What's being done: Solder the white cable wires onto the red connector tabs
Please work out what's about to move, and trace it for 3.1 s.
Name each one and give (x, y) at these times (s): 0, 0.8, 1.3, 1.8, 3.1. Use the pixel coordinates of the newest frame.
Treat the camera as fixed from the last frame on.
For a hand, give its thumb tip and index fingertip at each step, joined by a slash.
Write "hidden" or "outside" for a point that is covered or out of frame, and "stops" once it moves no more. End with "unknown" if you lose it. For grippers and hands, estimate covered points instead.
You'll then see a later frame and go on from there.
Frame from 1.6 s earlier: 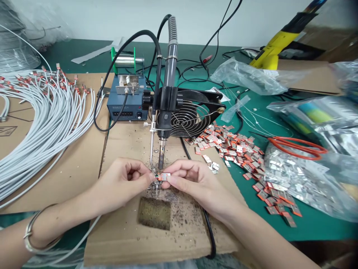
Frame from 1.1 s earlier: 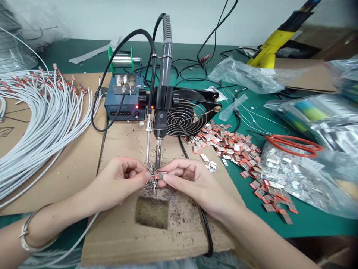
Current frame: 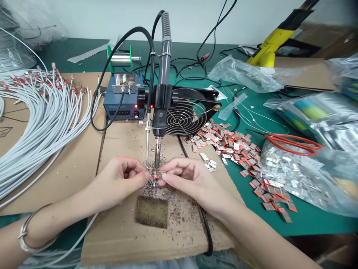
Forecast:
right hand: (159, 177)/(159, 173) (160, 179)/(160, 176) (150, 184)/(157, 177) (151, 178)/(156, 176) (160, 179)/(159, 176)

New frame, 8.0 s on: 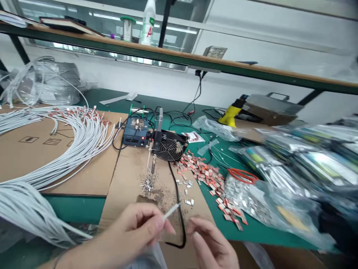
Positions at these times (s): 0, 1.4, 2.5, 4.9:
white cable: (168, 214) (143, 245) (149, 252) hidden
left hand: (169, 217)/(173, 237) (143, 241)/(148, 256) (149, 246)/outside unknown

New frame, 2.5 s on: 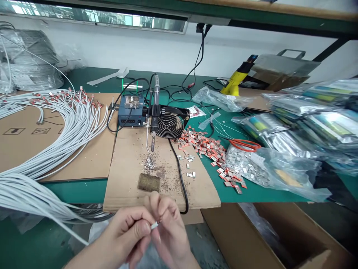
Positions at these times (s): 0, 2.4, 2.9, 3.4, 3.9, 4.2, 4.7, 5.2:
white cable: (154, 226) hidden (114, 182) (115, 182) (116, 179) stops
red and silver USB connector: hidden hidden (192, 135) (158, 158) stops
right hand: (167, 215)/(161, 220) (191, 138)/(189, 138) (193, 141)/(189, 136) (156, 155)/(159, 158) stops

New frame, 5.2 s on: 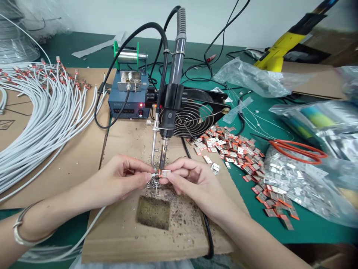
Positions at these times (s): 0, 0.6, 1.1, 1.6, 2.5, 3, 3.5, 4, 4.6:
right hand: (162, 173)/(162, 172) (163, 173)/(162, 174) (164, 173)/(164, 173) (163, 174)/(164, 173) (162, 176)/(161, 172) (163, 176)/(163, 173) (163, 176)/(164, 175) (156, 182)/(159, 174) (162, 175)/(163, 174)

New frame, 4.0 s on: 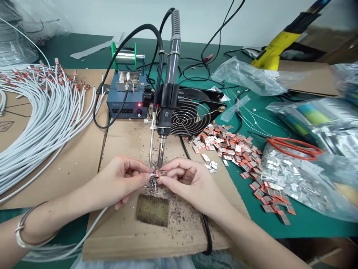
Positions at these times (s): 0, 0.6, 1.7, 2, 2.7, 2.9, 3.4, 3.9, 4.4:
right hand: (155, 180)/(158, 173) (161, 173)/(161, 172) (162, 173)/(161, 171) (163, 174)/(162, 171) (163, 175)/(161, 172) (162, 174)/(161, 171) stops

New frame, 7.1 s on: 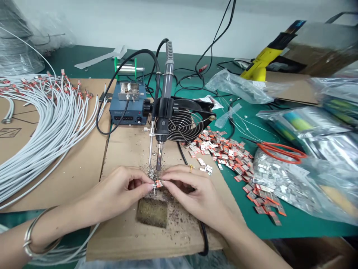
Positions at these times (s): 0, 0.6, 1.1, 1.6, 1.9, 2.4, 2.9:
white cable: (92, 232) (88, 238) (85, 241) (92, 234) (93, 232) (94, 233) (97, 228)
red and silver USB connector: (159, 184) (161, 194) (161, 188) (161, 179) stops
left hand: (153, 187)/(154, 194) (154, 190)/(156, 198) (152, 188)/(156, 197) (149, 180)/(151, 187) (150, 179)/(150, 186) (152, 180)/(153, 186) (154, 180)/(153, 186)
right hand: (164, 181)/(158, 181) (167, 189)/(157, 189) (163, 186)/(157, 185) (159, 182)/(158, 178) (159, 181)/(157, 178) (161, 181)/(159, 178) (163, 182)/(161, 179)

